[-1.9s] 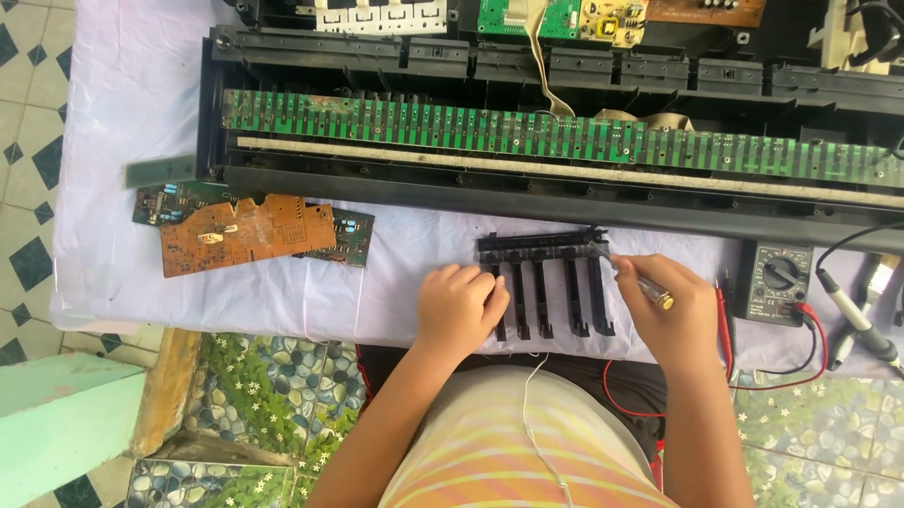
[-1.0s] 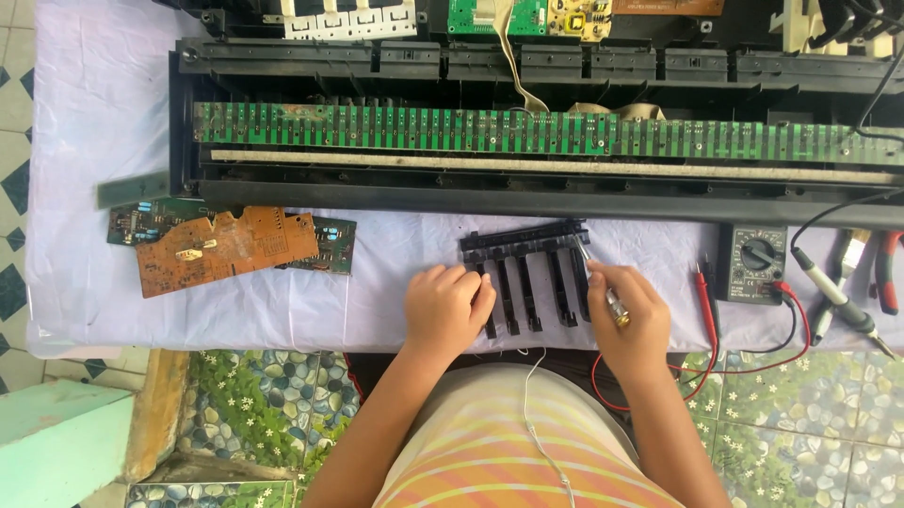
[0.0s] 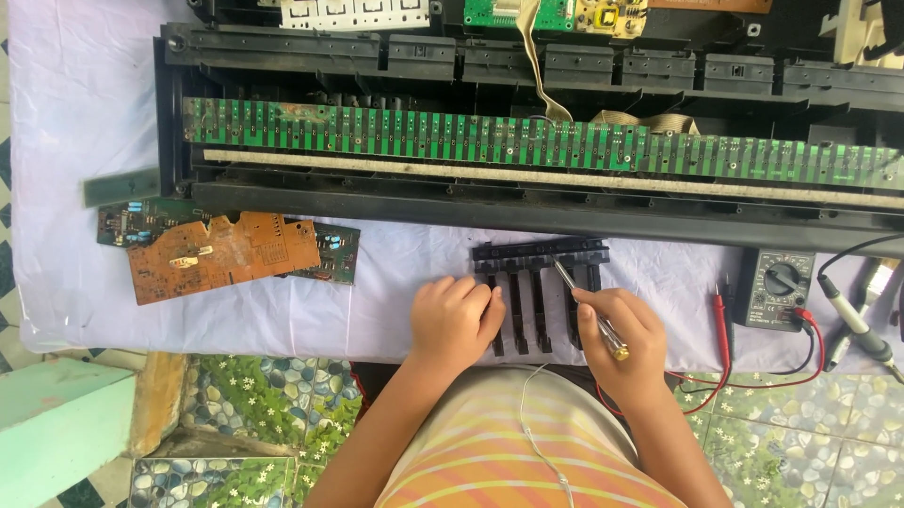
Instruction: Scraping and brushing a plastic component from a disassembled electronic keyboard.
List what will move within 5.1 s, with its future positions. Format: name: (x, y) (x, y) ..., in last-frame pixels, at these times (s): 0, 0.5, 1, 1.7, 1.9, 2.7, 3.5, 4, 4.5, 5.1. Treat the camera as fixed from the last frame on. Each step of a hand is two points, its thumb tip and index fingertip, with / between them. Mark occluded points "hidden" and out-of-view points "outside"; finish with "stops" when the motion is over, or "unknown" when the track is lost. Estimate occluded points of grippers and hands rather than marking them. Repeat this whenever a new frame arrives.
clear-handled screwdriver with yellow cap: (593, 312) (571, 311) (539, 304) (531, 300) (542, 294) (571, 290) (600, 287) (611, 290) (627, 290) (629, 291)
right hand: (584, 298)/(572, 298) (557, 305)/(550, 298) (532, 311)/(523, 294) (526, 307)/(514, 288) (532, 302)/(527, 282) (558, 284)/(556, 277) (592, 271)/(585, 274) (607, 277)/(605, 276) (617, 277)/(608, 278) (618, 280)/(612, 283)

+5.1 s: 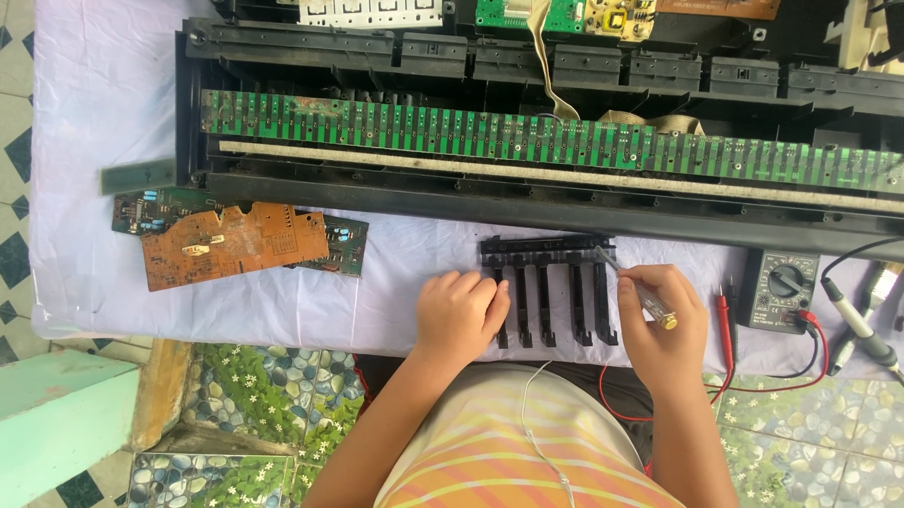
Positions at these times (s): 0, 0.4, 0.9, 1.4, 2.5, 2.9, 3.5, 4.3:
clear-handled screwdriver with yellow cap: (637, 288) (642, 295) (633, 297) (638, 297) (593, 297) (594, 293) (578, 290) (555, 287)
right hand: (627, 277)/(620, 280) (635, 283)/(626, 287) (625, 285)/(614, 289) (629, 284)/(621, 287) (580, 292)/(577, 288) (583, 284)/(577, 284) (565, 290)/(562, 281) (538, 291)/(542, 277)

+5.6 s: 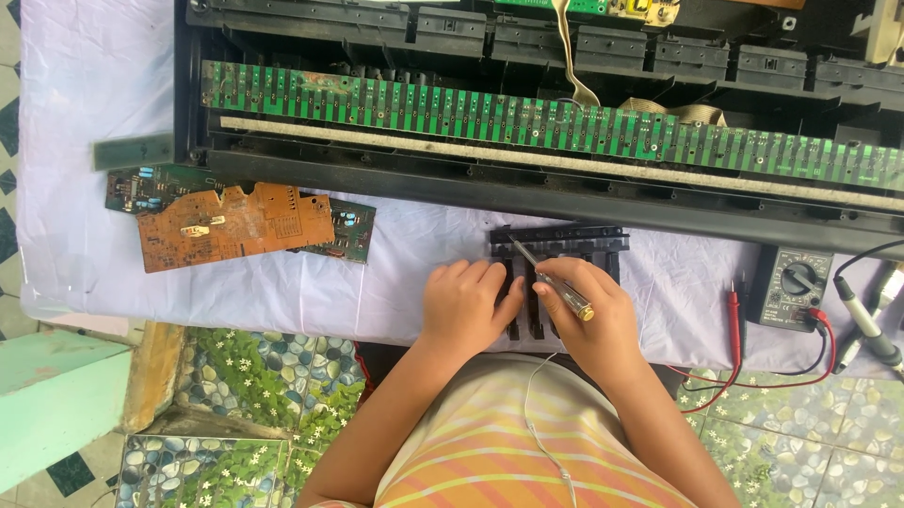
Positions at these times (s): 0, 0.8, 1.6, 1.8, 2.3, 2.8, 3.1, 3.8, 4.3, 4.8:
clear-handled screwdriver with yellow cap: (551, 278) (564, 277) (566, 276) (567, 276) (579, 276) (592, 275) (594, 277) (587, 283) (605, 288) (610, 287)
right hand: (540, 282)/(538, 269) (552, 280)/(551, 267) (554, 281)/(551, 266) (556, 280)/(554, 267) (570, 272)/(566, 265) (585, 266)/(579, 263) (589, 266)/(580, 266) (578, 273)/(570, 273) (596, 278)/(589, 275) (605, 276)/(596, 276)

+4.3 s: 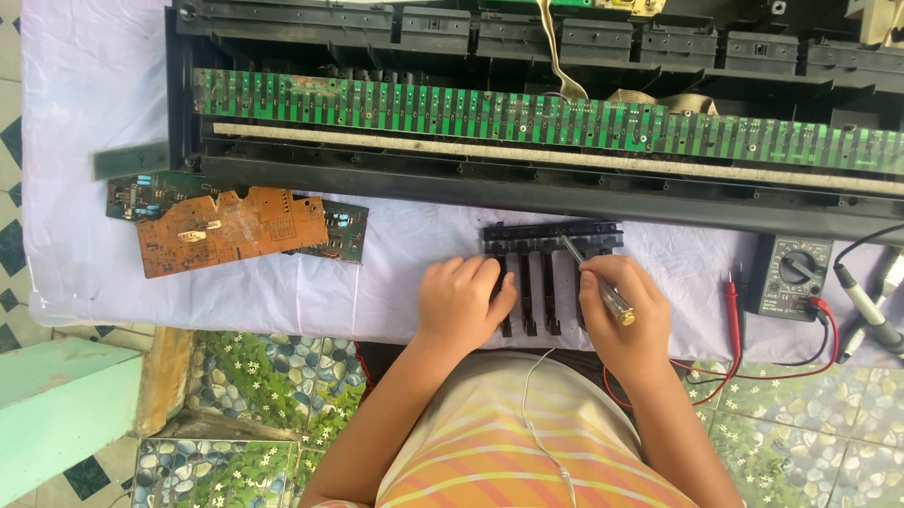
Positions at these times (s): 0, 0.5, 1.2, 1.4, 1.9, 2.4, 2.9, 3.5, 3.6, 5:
clear-handled screwdriver with yellow cap: (599, 281) (604, 280) (615, 280) (629, 277) (639, 275) (652, 273) (633, 301) (545, 295) (534, 289) (532, 300)
left hand: (515, 271)/(494, 284) (514, 270)/(494, 282) (515, 271)/(493, 282) (515, 271)/(492, 281) (515, 269)/(492, 279) (514, 268)/(493, 277) (509, 263)/(489, 261) (478, 256)/(482, 260) (479, 259)/(484, 248) (473, 256)/(496, 235)
right hand: (590, 272)/(582, 269) (598, 270)/(590, 269) (607, 271)/(600, 272) (620, 267)/(617, 268) (628, 265)/(624, 267) (640, 264)/(638, 265) (620, 299)/(619, 292) (534, 288)/(533, 287) (525, 283)/(524, 282) (522, 288)/(521, 294)

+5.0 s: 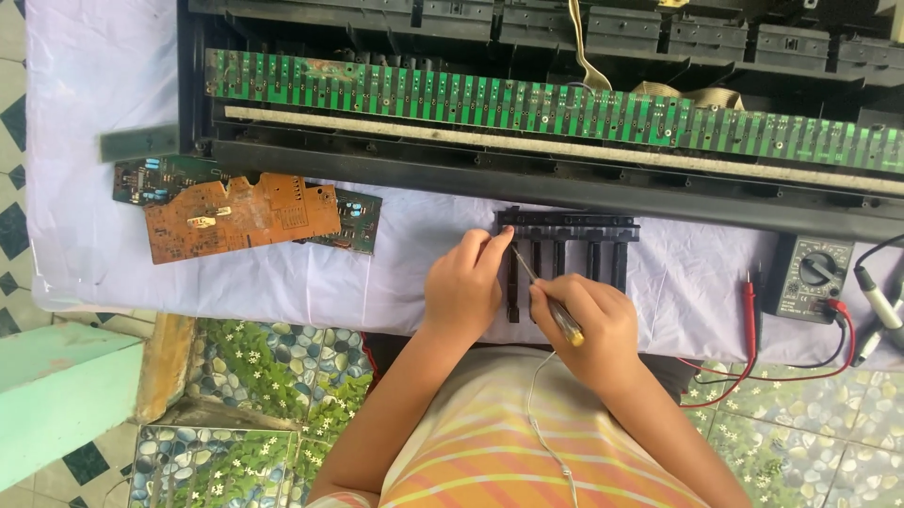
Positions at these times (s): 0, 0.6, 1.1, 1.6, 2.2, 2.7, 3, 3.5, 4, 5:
clear-handled screwdriver with yellow cap: (548, 296) (562, 323) (573, 340) (563, 334) (545, 306) (536, 323) (538, 341) (594, 276) (593, 308) (579, 292)
left hand: (486, 250)/(511, 229) (489, 249)/(510, 230) (488, 251)/(510, 232) (508, 255)/(510, 233) (514, 257)/(509, 234) (516, 257)/(509, 236) (515, 256)/(510, 234) (508, 252)/(513, 230) (519, 252)/(516, 229) (515, 251)/(515, 228)
right hand: (538, 284)/(537, 290) (552, 300)/(553, 317) (560, 310)/(567, 341) (554, 305)/(561, 339) (516, 293)/(544, 309) (508, 312)/(534, 327) (508, 322)/(528, 330) (567, 255)/(570, 268) (568, 289)/(568, 299) (549, 270)/(566, 298)

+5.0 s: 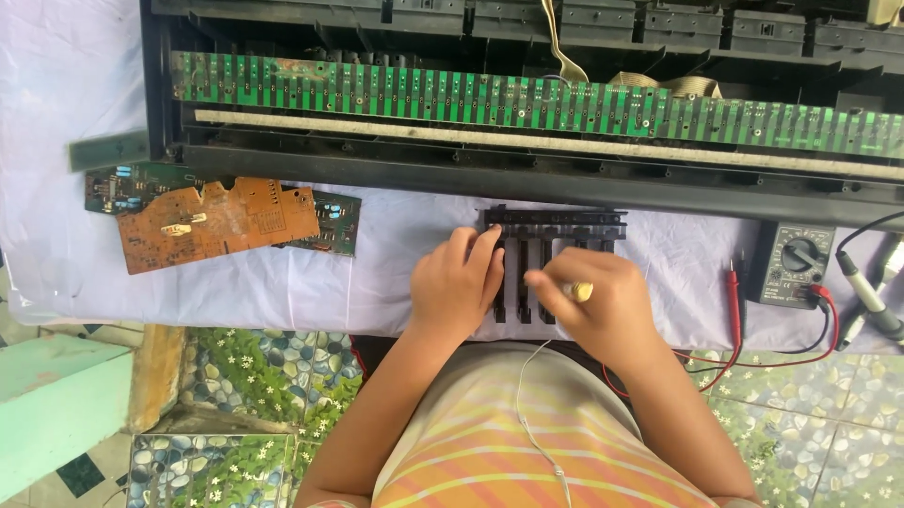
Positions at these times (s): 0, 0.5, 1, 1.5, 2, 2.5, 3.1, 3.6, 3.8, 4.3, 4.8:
clear-handled screwdriver with yellow cap: (564, 289) (561, 304) (562, 282) (590, 303) (601, 311) (582, 315) (583, 310) (607, 304) (590, 296) (575, 282) (572, 284)
right hand: (533, 268)/(551, 296) (538, 279)/(554, 314) (533, 261)/(566, 304) (564, 263)/(590, 317) (585, 273)/(593, 325) (559, 279)/(590, 332) (555, 287)/(583, 322) (593, 269)/(595, 314) (567, 265)/(577, 301) (554, 255)/(574, 286) (548, 260)/(571, 285)

